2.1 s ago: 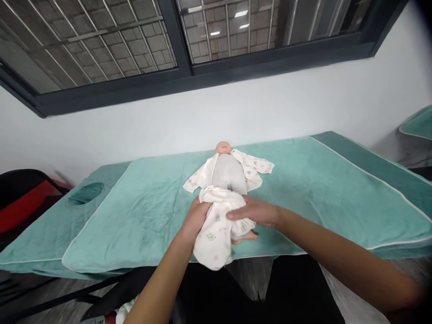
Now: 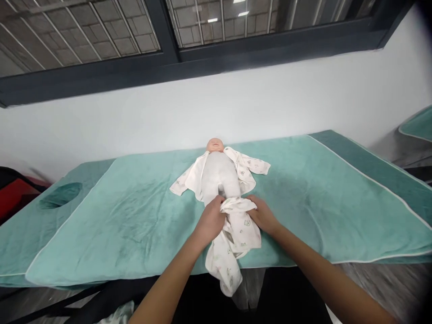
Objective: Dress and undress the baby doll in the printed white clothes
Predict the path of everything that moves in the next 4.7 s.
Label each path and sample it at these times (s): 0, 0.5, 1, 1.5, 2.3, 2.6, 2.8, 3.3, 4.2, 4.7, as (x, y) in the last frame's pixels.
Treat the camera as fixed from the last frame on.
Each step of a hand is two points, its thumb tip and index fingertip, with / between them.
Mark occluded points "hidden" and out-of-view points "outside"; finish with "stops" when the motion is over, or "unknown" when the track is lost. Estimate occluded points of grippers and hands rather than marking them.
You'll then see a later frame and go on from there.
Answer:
printed white baby pants: (233, 234) (227, 219) (224, 216) (210, 209) (207, 210) (213, 208) stops
left hand: (222, 212)/(227, 206) (224, 195)/(227, 190) (212, 190)/(219, 187) (209, 184)/(210, 179) (205, 178)/(208, 183) (215, 192)/(220, 186) (214, 185)/(219, 181) (208, 180)/(210, 185) (215, 188)/(218, 183) (209, 189)/(213, 185)
right hand: (246, 207)/(244, 206) (243, 197)/(245, 192) (243, 188)/(248, 200) (209, 186)/(213, 188) (214, 206)/(210, 202) unknown

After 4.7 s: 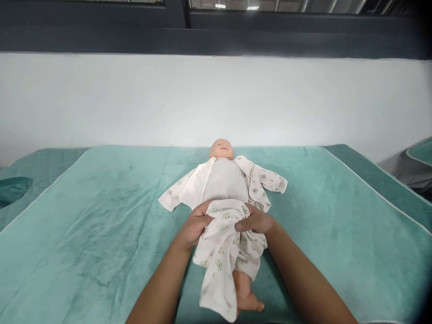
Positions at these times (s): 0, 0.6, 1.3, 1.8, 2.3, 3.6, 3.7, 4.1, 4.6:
printed white baby pants: (226, 250) (231, 266) (230, 297) (231, 295) (233, 277) (218, 244) (217, 245) (216, 241) (218, 226)
baby doll: (225, 190) (223, 196) (217, 195) (218, 194) (223, 187) stops
left hand: (220, 219)/(223, 210) (226, 265)/(221, 244) outside/(219, 307) (221, 313)/(210, 293) (211, 248)/(206, 249) (208, 192)/(203, 195) (206, 193)/(201, 196) (204, 183)/(201, 186) (205, 175)/(202, 178)
right hand: (237, 231)/(219, 219) (229, 258)/(218, 249) (225, 274)/(222, 265) (224, 273)/(220, 265) (258, 237)/(249, 242) (244, 198)/(236, 181) (244, 198)/(235, 182) (242, 188)/(232, 179) (238, 176)/(234, 172)

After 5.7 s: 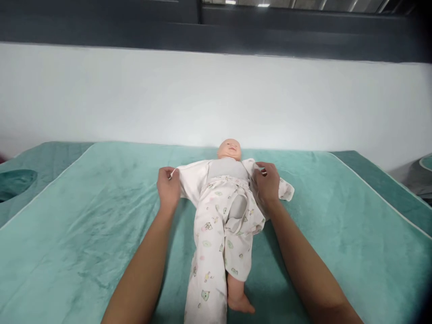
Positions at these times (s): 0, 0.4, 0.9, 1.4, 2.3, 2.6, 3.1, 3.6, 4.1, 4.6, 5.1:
printed white baby pants: (220, 236) (220, 236) (221, 235) (220, 235) (225, 238) (225, 237) (225, 237) (227, 239) (230, 237) (229, 240) (230, 230)
left hand: (177, 171)/(176, 171) (192, 175)/(193, 171) (214, 186)/(216, 179) (208, 176)/(209, 181) (205, 200)/(206, 198) (208, 194)/(205, 190) (209, 202)/(213, 195) (216, 200)/(224, 186) (209, 193)/(212, 190) (214, 190)/(211, 188) (204, 173)/(200, 179)
right hand: (258, 171)/(256, 165) (265, 170)/(263, 166) (237, 190)/(236, 183) (239, 174)/(241, 179) (246, 182)/(251, 185) (247, 175)/(250, 179) (245, 179)/(253, 188) (248, 189)/(248, 187) (250, 182)/(251, 181) (244, 176)/(239, 175) (231, 162)/(233, 167)

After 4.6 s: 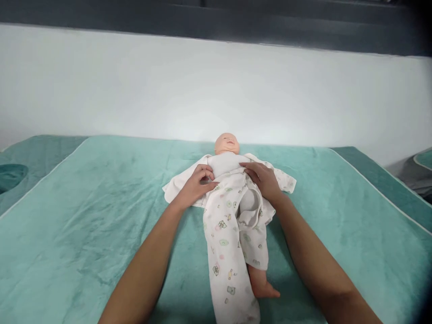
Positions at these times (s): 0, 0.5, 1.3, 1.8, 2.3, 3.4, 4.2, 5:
printed white baby pants: (233, 234) (233, 224) (233, 222) (223, 223) (228, 224) (227, 220) (226, 219) (231, 225)
left hand: (218, 184)/(214, 182) (206, 167)/(203, 173) (214, 191)/(219, 180) (206, 171)/(215, 176) (207, 175)/(208, 175) (206, 171)/(205, 174) (204, 174)/(206, 175) (204, 176)/(207, 176)
right hand: (248, 170)/(242, 169) (234, 156)/(236, 162) (252, 185)/(249, 183) (246, 178)/(252, 180) (252, 174)/(249, 175) (239, 157)/(241, 156) (257, 273)/(254, 273) (228, 312)/(219, 306)

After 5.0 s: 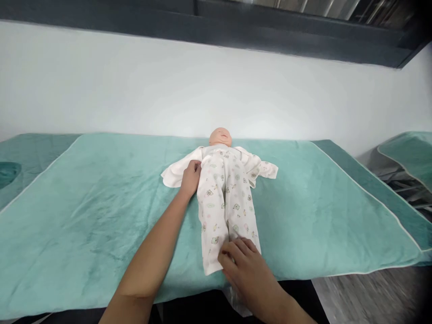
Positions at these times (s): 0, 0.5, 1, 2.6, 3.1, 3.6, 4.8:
printed white baby pants: (226, 205) (228, 217) (227, 220) (251, 215) (239, 216) (234, 238) (234, 238)
printed white baby shirt: (243, 164) (243, 164) (243, 164) (231, 161) (229, 164) (227, 169) (223, 176)
baby doll: (223, 178) (223, 178) (223, 178) (236, 173) (230, 175) (226, 181) (226, 181)
left hand: (201, 166)/(203, 165) (202, 174)/(208, 174) (203, 176)/(207, 177) (223, 191)/(224, 170) (220, 195)/(221, 190) unknown
right hand: (226, 269)/(219, 264) (224, 305)/(221, 310) (240, 266)/(252, 263) unknown

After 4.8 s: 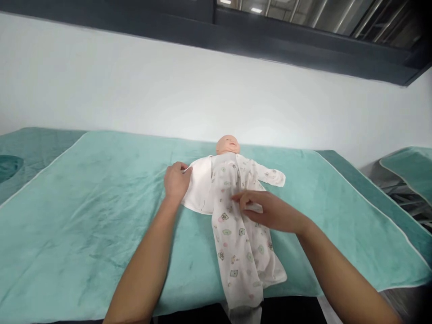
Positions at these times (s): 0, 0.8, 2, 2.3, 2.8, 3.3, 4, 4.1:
left hand: (189, 168)/(187, 169) (219, 203)/(223, 192) (225, 211)/(232, 214) (227, 162)/(228, 165) (237, 151)/(235, 153) (237, 151)/(235, 153) stops
right hand: (249, 209)/(248, 209) (261, 219)/(258, 219) (235, 158)/(236, 163) (238, 152)/(237, 159) (239, 152)/(235, 156) (242, 149)/(237, 153) (239, 153)/(236, 155) (236, 156)/(234, 155)

